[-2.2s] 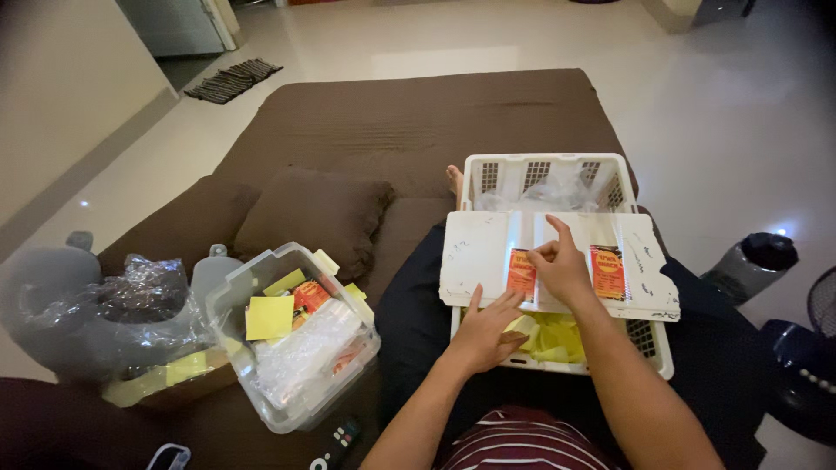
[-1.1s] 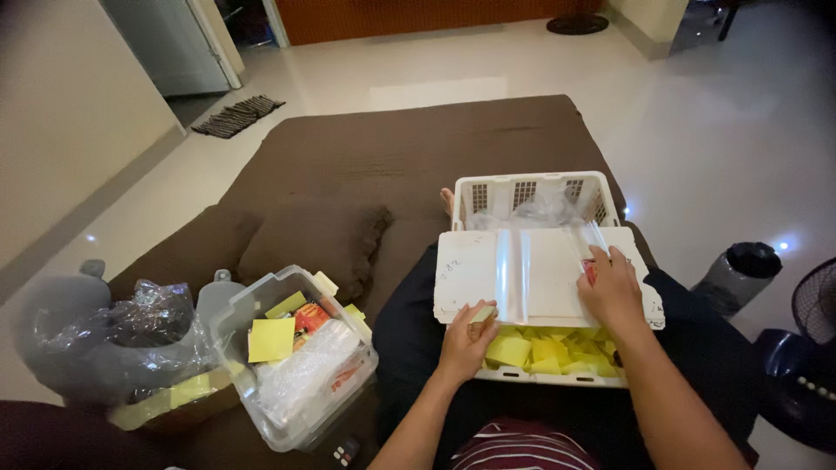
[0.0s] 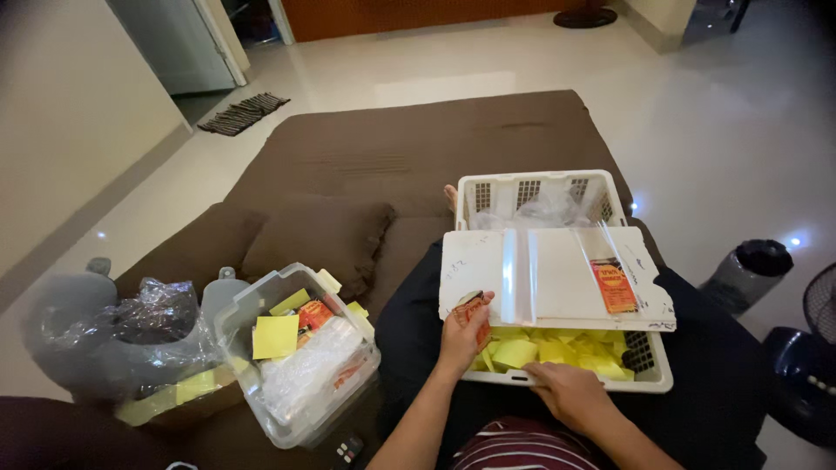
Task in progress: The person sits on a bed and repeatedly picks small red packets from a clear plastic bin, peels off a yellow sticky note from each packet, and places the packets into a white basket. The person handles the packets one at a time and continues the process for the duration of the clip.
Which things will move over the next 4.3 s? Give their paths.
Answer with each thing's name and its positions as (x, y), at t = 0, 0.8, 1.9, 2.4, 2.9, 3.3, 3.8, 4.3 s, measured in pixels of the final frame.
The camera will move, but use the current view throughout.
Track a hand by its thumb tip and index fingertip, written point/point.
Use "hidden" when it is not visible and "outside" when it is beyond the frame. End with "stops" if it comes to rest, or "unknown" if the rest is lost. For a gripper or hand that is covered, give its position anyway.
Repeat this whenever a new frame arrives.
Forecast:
stack of red labels with yellow backing: (473, 315) (483, 312) (492, 311) (510, 331) (510, 329) (510, 330) (518, 342) (508, 347)
red sticker label: hidden hidden hidden hidden hidden hidden (540, 332) (540, 374)
left hand: (483, 309)/(488, 298) (505, 311)/(507, 304) (515, 314)/(514, 303) (523, 336)/(517, 314) (521, 329)/(511, 311) (524, 330)/(513, 312) (538, 353)/(542, 336) (531, 353)/(533, 338)
right hand: (532, 387)/(525, 365) (542, 360)/(536, 332) (531, 332)/(538, 309) (529, 344)/(525, 312) (504, 377)/(524, 309) (505, 381)/(525, 312) (570, 311)/(563, 308) (547, 366)/(546, 360)

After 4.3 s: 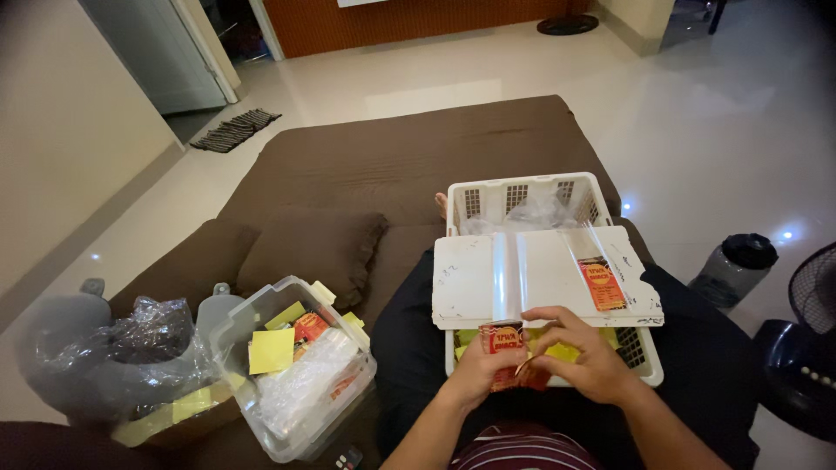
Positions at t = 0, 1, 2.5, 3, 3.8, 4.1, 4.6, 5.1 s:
stack of red labels with yellow backing: (500, 347) (485, 335) (514, 358) (479, 333) (454, 320) (495, 333) (489, 324) (500, 329)
red sticker label: (533, 372) (533, 263) (510, 293) (592, 281) (589, 276) (597, 283) stops
clear plastic bag: (508, 275) (508, 275) (510, 278) (587, 267) (585, 264) (593, 269) stops
left hand: (523, 352)/(525, 337) (490, 342)/(488, 321) (517, 373)/(518, 347) (496, 336)/(489, 323) (470, 321)/(473, 312) (513, 338)/(509, 325) (506, 326)/(503, 311) (511, 331)/(502, 311)
right hand: (539, 364)/(538, 358) (547, 294)/(556, 266) (511, 274)/(509, 256) (591, 249)/(601, 225) (563, 275)/(582, 244) (511, 330)/(506, 313) (501, 357)/(510, 309) (493, 370)/(515, 309)

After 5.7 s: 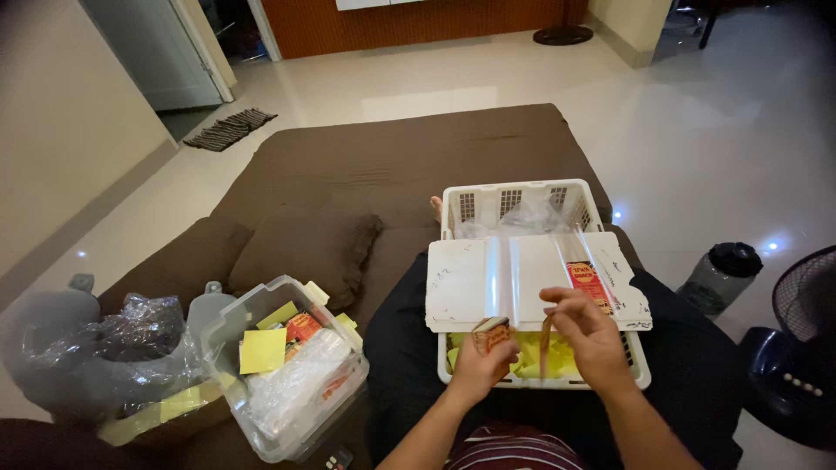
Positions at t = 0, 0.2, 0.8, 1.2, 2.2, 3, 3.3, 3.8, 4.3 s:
stack of red labels with yellow backing: (491, 337) (491, 339) (492, 330) (495, 334) (469, 318) (476, 288) (480, 306) (474, 311) (450, 322)
red sticker label: (545, 347) (517, 381) (579, 254) (499, 295) (536, 285) (528, 285) (519, 293) (518, 296) (504, 285)
left hand: (512, 344)/(512, 335) (505, 337)/(514, 333) (508, 343)/(507, 330) (515, 342)/(512, 331) (483, 321)/(475, 308) (487, 298)/(480, 289) (489, 321)/(486, 306) (486, 322)/(486, 310) (467, 325)/(464, 316)
right hand: (553, 318)/(550, 317) (522, 364)/(524, 356) (580, 318)/(625, 269) (511, 364)/(530, 301) (532, 337)/(562, 288) (506, 323)/(533, 257) (502, 330)/(527, 272) (504, 331)/(527, 274) (515, 287)/(518, 266)

